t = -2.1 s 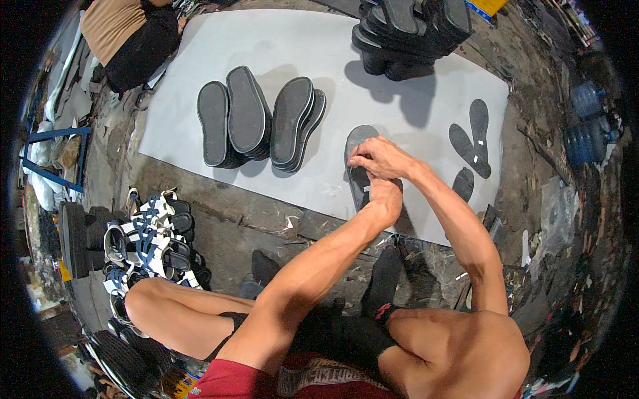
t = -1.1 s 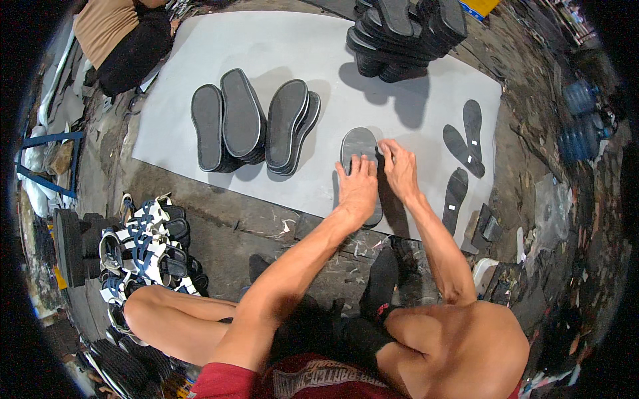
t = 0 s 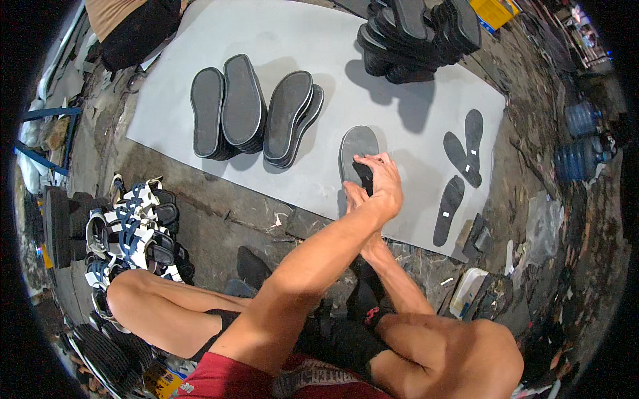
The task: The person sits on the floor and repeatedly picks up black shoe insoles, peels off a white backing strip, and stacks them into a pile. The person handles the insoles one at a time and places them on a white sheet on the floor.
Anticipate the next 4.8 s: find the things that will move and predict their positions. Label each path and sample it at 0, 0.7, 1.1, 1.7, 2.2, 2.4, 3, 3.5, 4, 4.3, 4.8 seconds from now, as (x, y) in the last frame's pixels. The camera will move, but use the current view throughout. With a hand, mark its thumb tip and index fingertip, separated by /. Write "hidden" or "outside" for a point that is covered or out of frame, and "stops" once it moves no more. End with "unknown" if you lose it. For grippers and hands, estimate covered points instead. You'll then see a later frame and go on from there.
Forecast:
thin dark insole template with white label: (360, 168) (358, 172) (358, 173) (357, 165) (407, 187) (410, 199) (393, 202) (399, 213) (382, 172) (365, 174) (361, 171)
thick black sole with white rim: hidden hidden hidden (341, 164) (289, 109) stops
thick black sole with white rim: (409, 16) (409, 16) (409, 16) (409, 16) (409, 16) (409, 16) (409, 16) (395, 72) (355, 174) stops
left hand: (373, 192)/(377, 164) (356, 209)/(374, 161) (355, 211)/(372, 160) (369, 213)/(344, 176) (294, 155)/(276, 127) (281, 143)/(253, 142) (380, 49)/(371, 61) (377, 112)/(371, 112) (344, 189)/(334, 190) (364, 155)/(360, 129) (361, 153)/(359, 129)
right hand: (348, 204)/(346, 192) (367, 229)/(365, 223) (377, 228)/(374, 222) (352, 196)/(374, 179) (398, 213)/(418, 201) (399, 228)/(420, 215) (376, 232)/(389, 224) (391, 255)/(401, 237) (373, 208)/(399, 186) (354, 208)/(380, 186) (351, 207)/(377, 185)

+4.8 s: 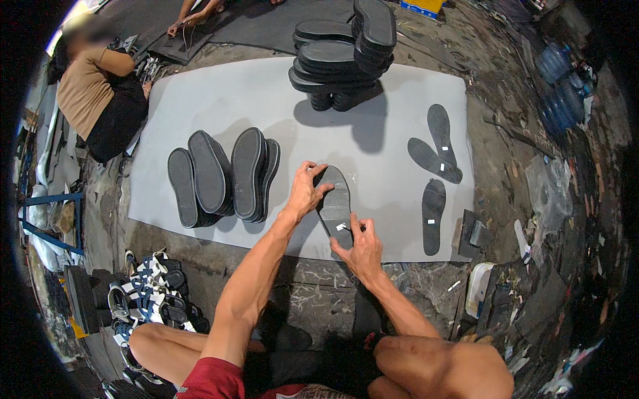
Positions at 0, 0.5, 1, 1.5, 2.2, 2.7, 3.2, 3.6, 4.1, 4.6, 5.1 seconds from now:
left hand: (332, 188)/(325, 166) (332, 184)/(326, 164) (334, 184)/(328, 163) (334, 185)/(328, 161) (348, 226)/(343, 202) (361, 230)/(360, 222) (358, 224)/(353, 210) (352, 223)/(346, 197) (350, 233)/(347, 195) (350, 222)/(351, 193) (356, 216)/(353, 191)
right hand: (334, 241)/(353, 215) (338, 245)/(358, 217) (349, 261)/(366, 240) (349, 259)/(364, 240) (399, 189)/(383, 195) (317, 198)/(321, 198) (315, 184)/(319, 186) (344, 159)/(344, 162) (372, 262)/(367, 252) (332, 238)/(327, 221) (346, 253)/(342, 242)

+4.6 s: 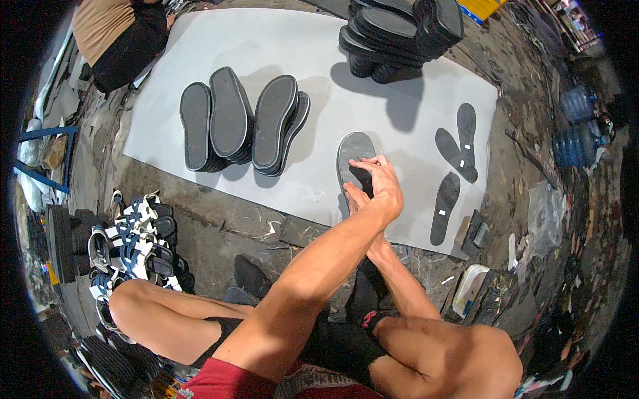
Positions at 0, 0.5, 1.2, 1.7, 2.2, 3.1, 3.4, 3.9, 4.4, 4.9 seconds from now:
thin dark insole template with white label: (357, 173) (356, 176) (358, 181) (367, 177) (410, 185) (415, 218) (419, 222) (414, 235) stops
thick black sole with white rim: hidden hidden hidden (346, 177) (278, 112) (292, 118) hidden hidden hidden hidden
stack of black soles: (281, 130) (281, 130) (281, 130) (281, 130) (281, 130) (286, 126) (316, 126) (352, 194) (354, 205) (337, 205)
left hand: (363, 194)/(369, 166) (370, 190)/(373, 165) (359, 212)/(364, 169) (365, 223)/(342, 189) (288, 162)/(268, 133) (296, 149)/(270, 148) (320, 158)/(279, 130) (334, 230)/(309, 174) (351, 234)/(309, 188) (345, 230)/(322, 173)
right hand: (343, 208)/(343, 189) (354, 225)/(353, 214) (400, 196)/(393, 195) (364, 209)/(385, 188) (397, 212)/(419, 201) (406, 251)/(424, 240) (408, 251)/(421, 241) (417, 191)/(415, 188) (377, 162)/(364, 133) (397, 149)/(395, 129)

